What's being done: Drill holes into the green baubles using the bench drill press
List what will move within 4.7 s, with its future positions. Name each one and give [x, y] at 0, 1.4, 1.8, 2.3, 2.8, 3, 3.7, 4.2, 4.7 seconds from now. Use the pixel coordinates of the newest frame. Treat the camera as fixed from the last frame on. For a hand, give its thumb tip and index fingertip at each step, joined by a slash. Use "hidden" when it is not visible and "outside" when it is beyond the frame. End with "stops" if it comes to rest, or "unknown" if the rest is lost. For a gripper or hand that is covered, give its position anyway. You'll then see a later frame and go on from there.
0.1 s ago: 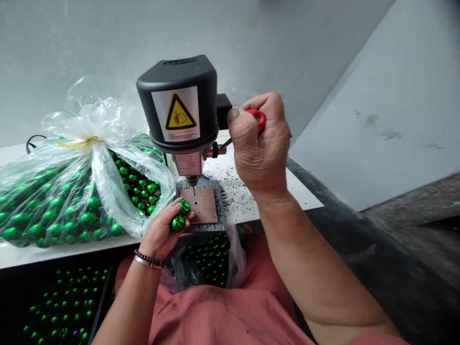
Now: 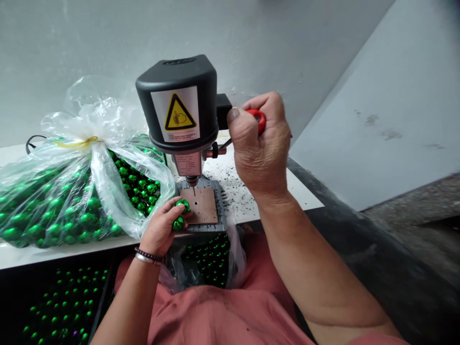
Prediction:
drill press lever with red knob: [257, 120] [250, 88] [258, 118] [248, 179] [244, 193] [248, 186] [248, 88] stops
shiny green bauble: [183, 206] [196, 200] [196, 200] [197, 200] [195, 201] [195, 201] [186, 266] hidden hidden
shiny green bauble: [178, 223] hidden hidden hidden hidden hidden [171, 229] [184, 214] [193, 202]
left hand: [185, 205]/[182, 198] [200, 203]/[195, 193] [201, 205]/[195, 196] [201, 204]/[195, 194] [200, 205]/[195, 195] [200, 205]/[194, 195] [154, 197]/[179, 207] [191, 216]/[182, 197] [197, 206]/[193, 196]
right hand: [235, 106]/[243, 123] [228, 77]/[243, 97] [234, 109]/[245, 125] [233, 173]/[237, 175] [230, 189]/[231, 186] [234, 178]/[235, 179] [229, 78]/[243, 97] [230, 75]/[240, 95] [231, 74]/[244, 95]

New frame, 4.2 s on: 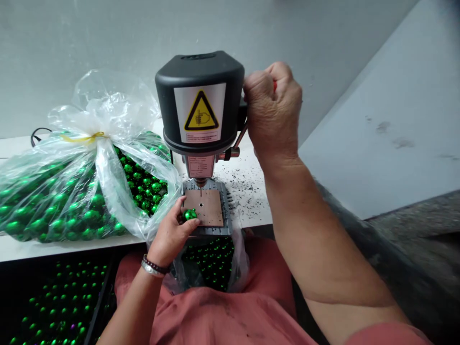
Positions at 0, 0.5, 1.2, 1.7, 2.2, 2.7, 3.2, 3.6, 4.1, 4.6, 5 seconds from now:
drill press lever with red knob: [274, 87] [277, 85] [284, 100] [270, 187] [260, 203] [280, 92] [279, 91] [280, 91] [281, 94] [283, 95] [284, 97]
shiny green bauble: [190, 216] [199, 204] [202, 201] [203, 201] [202, 203] hidden hidden hidden hidden hidden hidden
shiny green bauble: hidden hidden hidden hidden hidden hidden hidden hidden [169, 195] [198, 210] [194, 208]
shiny green bauble: hidden hidden hidden hidden hidden hidden hidden hidden [164, 216] [189, 231] [190, 224]
left hand: [198, 218]/[188, 198] [203, 208]/[198, 197] [207, 206]/[202, 194] [207, 206]/[202, 193] [206, 207]/[201, 193] [205, 234]/[202, 210] [164, 193]/[167, 190] unknown
right hand: [254, 71]/[264, 94] [257, 70]/[269, 94] [265, 81]/[269, 106] [250, 179]/[255, 178] [246, 193]/[246, 204] [259, 76]/[263, 100] [257, 78]/[263, 102] [257, 79]/[264, 102] [257, 77]/[263, 102] [259, 77]/[266, 102] [261, 76]/[268, 103]

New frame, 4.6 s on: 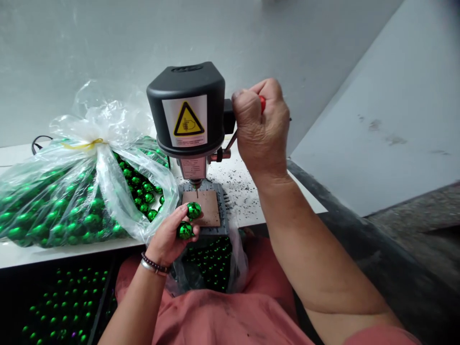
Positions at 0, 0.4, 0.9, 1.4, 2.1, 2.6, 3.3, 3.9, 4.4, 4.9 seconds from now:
drill press lever with red knob: [261, 103] [261, 105] [263, 106] [264, 106] [260, 167] [252, 191] [262, 105] [262, 107] stops
shiny green bauble: [193, 211] [190, 209] [193, 202] [197, 202] [199, 203] [199, 203] [194, 215] [189, 278] hidden hidden
shiny green bauble: [185, 231] [186, 225] hidden hidden hidden hidden hidden [178, 211] [188, 206] [196, 203]
left hand: [188, 208]/[193, 209] [193, 211]/[192, 205] [197, 206]/[193, 200] [200, 208]/[195, 197] [202, 208]/[196, 196] [201, 209]/[197, 196] [196, 224]/[196, 208] [183, 210]/[182, 205] [193, 206]/[190, 203] [200, 206]/[197, 198]
right hand: [239, 88]/[247, 110] [240, 88]/[249, 110] [242, 90]/[252, 111] [240, 93]/[255, 113] [242, 159]/[250, 166] [238, 186]/[241, 185] [243, 90]/[251, 112] [242, 94]/[249, 115] stops

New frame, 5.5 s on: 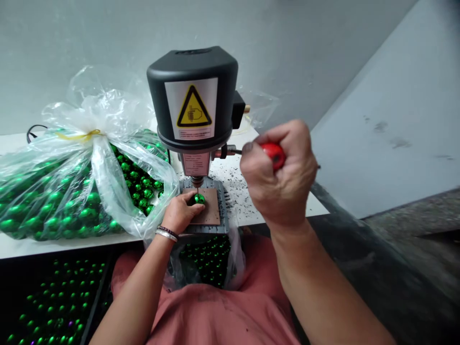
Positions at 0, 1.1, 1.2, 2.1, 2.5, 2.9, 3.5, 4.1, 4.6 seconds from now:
drill press lever with red knob: [272, 155] [279, 114] [278, 112] [277, 122] [278, 127] [276, 131] [275, 133] [275, 92] [270, 82]
shiny green bauble: [199, 200] [194, 205] [195, 217] hidden hidden hidden hidden hidden hidden
shiny green bauble: hidden hidden hidden hidden hidden hidden [185, 213] [193, 205] [194, 202]
left hand: [203, 205]/[199, 193] [199, 212]/[197, 202] [199, 222]/[198, 208] unknown
right hand: [250, 146]/[257, 153] [258, 101]/[260, 124] [257, 91]/[260, 115] [256, 108]/[257, 123] [254, 113]/[257, 126] [255, 114]/[255, 128] [252, 119]/[256, 131] [253, 76]/[264, 103] [243, 67]/[262, 93]

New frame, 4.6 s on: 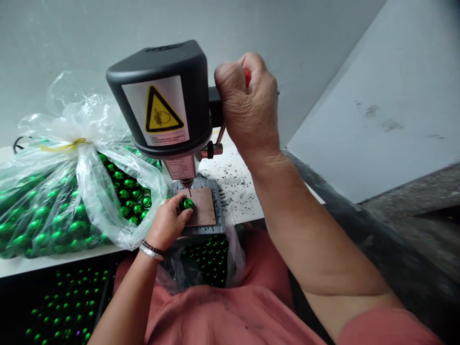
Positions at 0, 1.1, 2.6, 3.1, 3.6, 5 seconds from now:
drill press lever with red knob: [246, 77] [246, 80] [242, 197] [253, 127] [253, 132] [253, 157]
shiny green bauble: [188, 205] [191, 201] [192, 202] [191, 215] hidden hidden
shiny green bauble: hidden hidden hidden hidden [172, 225] [193, 202]
left hand: [189, 209]/[187, 197] [194, 205]/[191, 193] [195, 208]/[194, 197] [192, 223]/[194, 210] [160, 193]/[176, 201] [197, 207]/[194, 193]
right hand: [217, 63]/[239, 90] [223, 59]/[239, 89] [226, 194]/[228, 191] [232, 117]/[235, 131] [230, 122]/[234, 135] [229, 147]/[237, 154]

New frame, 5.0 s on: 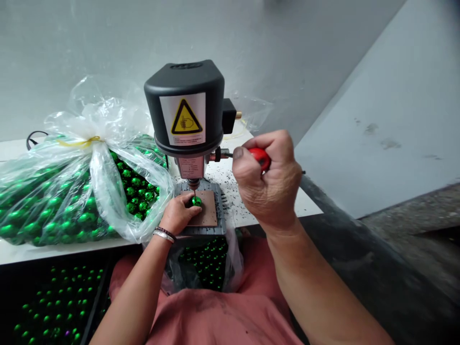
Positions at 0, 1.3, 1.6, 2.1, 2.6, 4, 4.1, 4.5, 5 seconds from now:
drill press lever with red knob: [259, 159] [261, 122] [258, 118] [252, 116] [254, 120] [262, 120] [262, 120] [263, 121] [260, 148]
shiny green bauble: [196, 202] [193, 218] [183, 249] hidden hidden hidden hidden hidden hidden
left hand: [200, 207]/[198, 194] [195, 224]/[194, 215] [185, 266]/[190, 237] [158, 197]/[158, 189] unknown
right hand: [239, 149]/[245, 156] [238, 103]/[241, 120] [235, 104]/[238, 121] [233, 103]/[236, 119] [235, 102]/[239, 120] [241, 104]/[243, 124] [241, 104]/[243, 124] [244, 103]/[243, 124] [240, 135]/[244, 145]

